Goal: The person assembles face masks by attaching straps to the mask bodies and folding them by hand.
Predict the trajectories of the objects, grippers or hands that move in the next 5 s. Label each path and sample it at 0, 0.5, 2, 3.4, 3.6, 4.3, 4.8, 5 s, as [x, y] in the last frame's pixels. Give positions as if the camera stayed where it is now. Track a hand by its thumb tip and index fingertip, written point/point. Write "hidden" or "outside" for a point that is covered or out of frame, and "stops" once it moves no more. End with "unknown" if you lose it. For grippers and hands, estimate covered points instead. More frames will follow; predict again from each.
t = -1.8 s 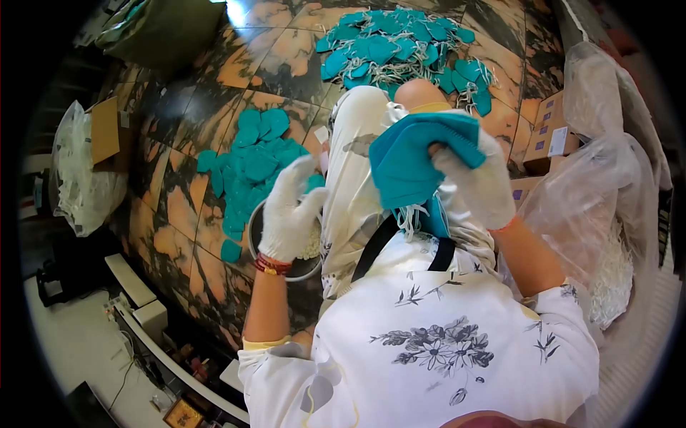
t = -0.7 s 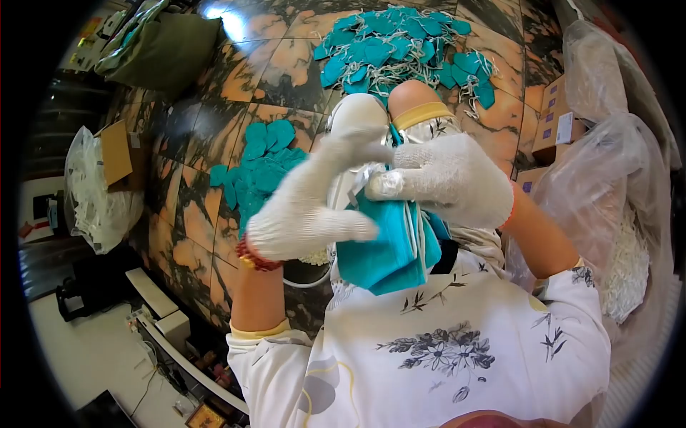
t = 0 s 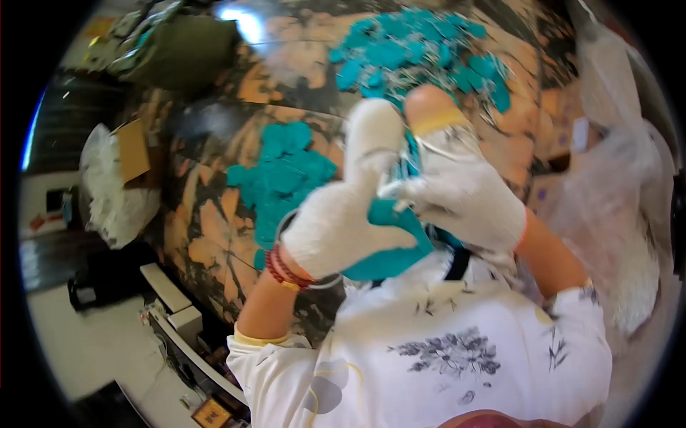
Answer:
stack of teal face masks: [392, 244] [413, 298] [283, 237] [375, 222] [375, 238] [294, 268] [355, 283] [377, 286]
bunch of white elastic straps: [397, 190] [430, 286] [561, 181] [410, 178] [420, 181] [550, 251] [383, 247] [391, 221]
left hand: [402, 240]/[385, 166] [416, 307]/[416, 275] [240, 211]/[258, 215] [383, 179]/[369, 166] [372, 190]/[364, 186] [294, 248]/[296, 248] [348, 265]/[332, 250] [363, 265]/[351, 246]
right hand: [424, 209]/[408, 201] [461, 331]/[463, 330] [572, 152]/[568, 193] [416, 193]/[405, 162] [437, 192]/[418, 178] [528, 262]/[516, 236] [388, 287]/[371, 262] [393, 253]/[380, 247]

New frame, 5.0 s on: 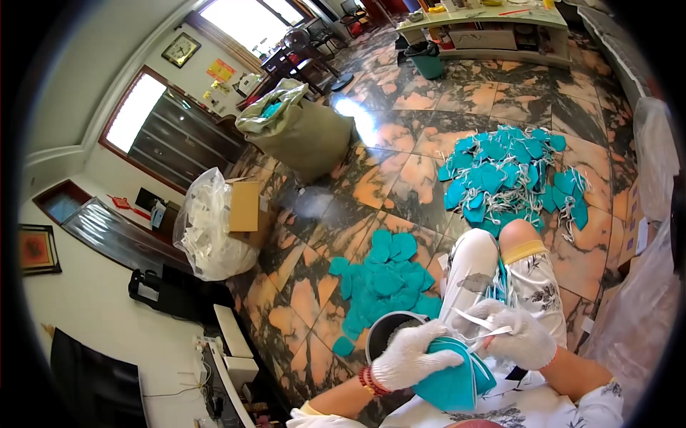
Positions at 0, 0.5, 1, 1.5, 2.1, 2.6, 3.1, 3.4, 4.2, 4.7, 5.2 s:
stack of teal face masks: [454, 380] [419, 393] [342, 279] [388, 267] hidden hidden hidden hidden hidden hidden hidden
stack of teal face masks: hidden hidden hidden hidden hidden hidden [522, 337] [547, 354] [528, 304] [530, 309] [504, 314]
bunch of white elastic straps: [482, 327] [558, 364] hidden hidden hidden hidden hidden hidden hidden hidden hidden
left hand: [456, 356]/[450, 343] [412, 371]/[412, 367] [318, 269]/[331, 263] [333, 263]/[332, 266] [452, 289]/[454, 297] [466, 317]/[469, 310] [477, 311]/[493, 305] [472, 316]/[486, 306] [481, 287]/[473, 277] [429, 267]/[433, 253] [490, 289]/[499, 288]
right hand: [480, 347]/[471, 344] [515, 379]/[501, 385] [599, 323]/[593, 319] unknown

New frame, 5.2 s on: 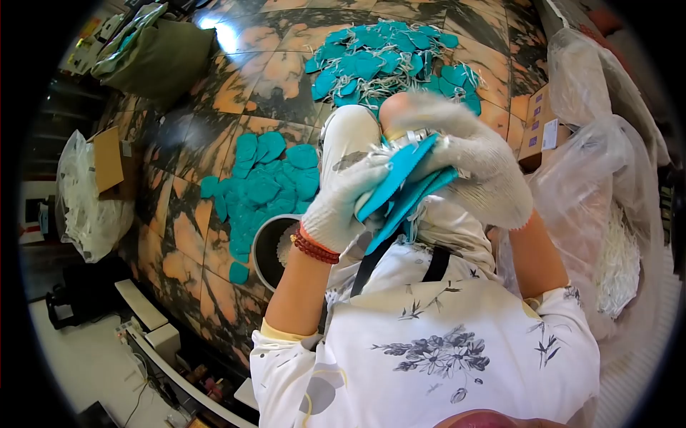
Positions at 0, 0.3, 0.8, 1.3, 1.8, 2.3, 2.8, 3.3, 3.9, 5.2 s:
stack of teal face masks: [407, 190] [420, 119] [403, 92] [401, 57] [499, 34] [479, 192] [432, 332] [495, 97] [503, 77] [438, 276]
bunch of white elastic straps: hidden [441, 178] [412, 157] [370, 130] [430, 119] [413, 221] [395, 293] [457, 151] [442, 167] [410, 251]
left hand: [379, 161]/[392, 161] [329, 156]/[321, 138] [371, 89]/[339, 64] [310, 32]/[325, 18] [402, 186]/[408, 189] [385, 239]/[389, 248] [367, 309]/[376, 298] [293, 261]/[292, 252] [421, 220]/[433, 176] [387, 250]/[395, 247]
right hand: [426, 184]/[426, 172] [461, 111]/[461, 93] [448, 73]/[442, 52] [409, 92]/[407, 95] [504, 57]/[482, 46] [475, 197]/[451, 181] [440, 321]/[427, 302] [507, 105]/[475, 96] [486, 77]/[451, 72] [440, 273]/[417, 250]

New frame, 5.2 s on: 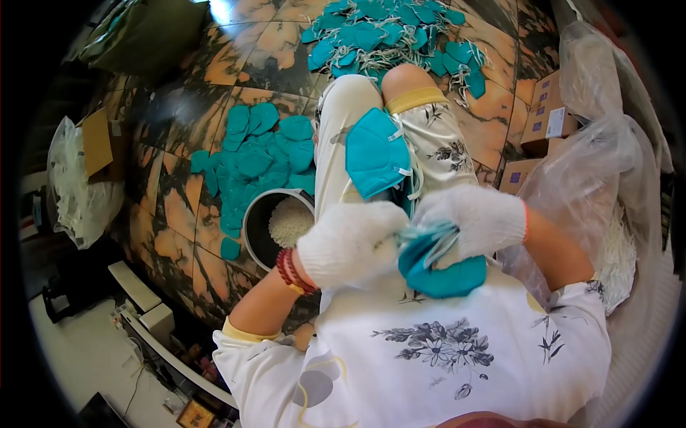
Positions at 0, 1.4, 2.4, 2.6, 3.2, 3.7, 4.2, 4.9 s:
stack of teal face masks: [442, 265] [476, 144] [376, 140] [370, 149] [392, 215] [361, 251] [360, 272] [388, 302]
bunch of white elastic straps: [413, 238] hidden hidden hidden [413, 180] [444, 236] [417, 239] [433, 229]
left hand: [387, 236]/[396, 232] [287, 233]/[286, 224] [359, 134]/[356, 120] [367, 176]/[366, 141] [399, 208]/[383, 129] [386, 234]/[380, 203] [361, 271]/[347, 243] [383, 290]/[379, 266]
right hand: [443, 263]/[420, 236] [485, 134]/[477, 121] [421, 150]/[411, 107] [409, 167]/[394, 142] [433, 170]/[409, 140] [448, 254]/[439, 253] [449, 251]/[443, 229] [464, 228]/[453, 243]

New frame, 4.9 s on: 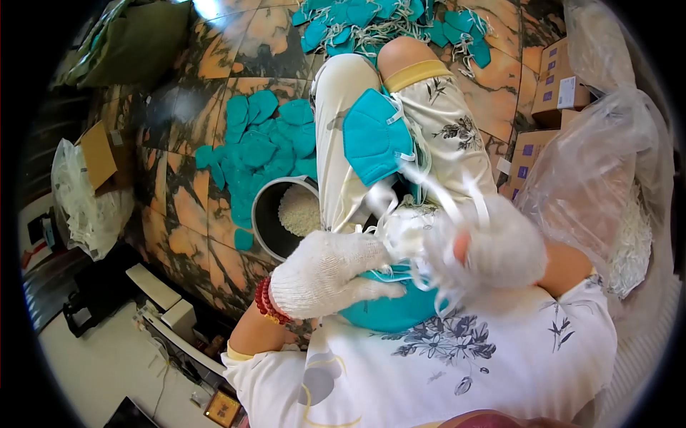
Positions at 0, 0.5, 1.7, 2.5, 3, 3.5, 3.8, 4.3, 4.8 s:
stack of teal face masks: [391, 302] [300, 264] [316, 234] [379, 216] [394, 288] [297, 275] [344, 285] [342, 277] [212, 169]
bunch of white elastic straps: [434, 230] [398, 189] [392, 165] [403, 169] [444, 213] [540, 222] [404, 201] [373, 202] [667, 221]
left hand: [386, 289]/[381, 264] [239, 189]/[294, 190] [331, 182]/[359, 179] [349, 150]/[336, 144] [377, 211]/[377, 213] [262, 227]/[269, 240] [316, 220]/[317, 232] [316, 216]/[317, 218] [191, 159]/[181, 161]
right hand: [468, 230]/[457, 244] [401, 200]/[394, 182] [365, 210]/[359, 177] [390, 193]/[382, 143] [430, 252]/[409, 254] [539, 210]/[527, 208] [385, 250]/[353, 186] [367, 216]/[379, 230] [655, 197]/[656, 185]

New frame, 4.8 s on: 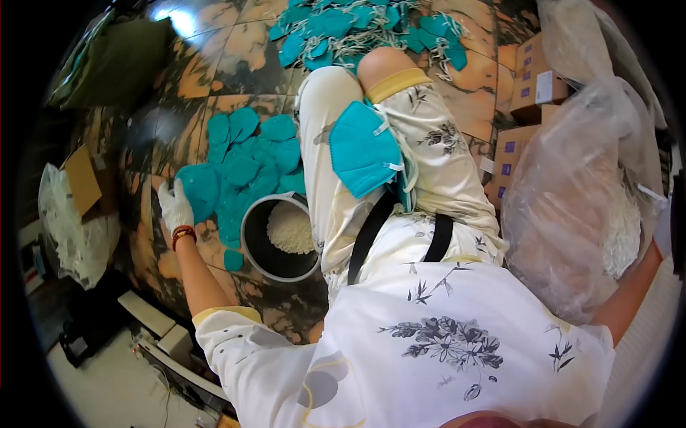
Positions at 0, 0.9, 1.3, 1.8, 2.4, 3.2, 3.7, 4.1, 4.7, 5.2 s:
teal face mask with white straps: [364, 149] [382, 156] [388, 156] [380, 133] [380, 133] [349, 175] [272, 179] [412, 249] [440, 182] [415, 85]
teal face mask with white straps: hidden hidden hidden hidden hidden [402, 174] [431, 226] [421, 279] [447, 187] [420, 90]
teal face mask with white straps: hidden hidden hidden hidden hidden hidden [385, 150] [385, 150] [418, 99] [411, 84]
bunch of white elastic straps: [654, 198] [601, 165] [551, 145] [508, 125] [577, 176] hidden hidden hidden hidden hidden
left hand: [177, 181]/[167, 184] [355, 166]/[337, 167] [364, 158]/[332, 130] [457, 141]/[463, 144] [469, 151]/[465, 118] [335, 166]/[322, 161] [269, 192]/[248, 180] [350, 150]/[345, 121] [362, 90]/[354, 71] [380, 87]/[370, 72]
right hand: [640, 177]/[640, 166] [631, 139]/[631, 125] [564, 97]/[544, 90] [529, 163]/[520, 147] [604, 184]/[601, 172] [428, 232]/[420, 226] [463, 233]/[458, 227] [454, 252]/[452, 249] [485, 168]/[479, 151] [471, 93]/[464, 82]

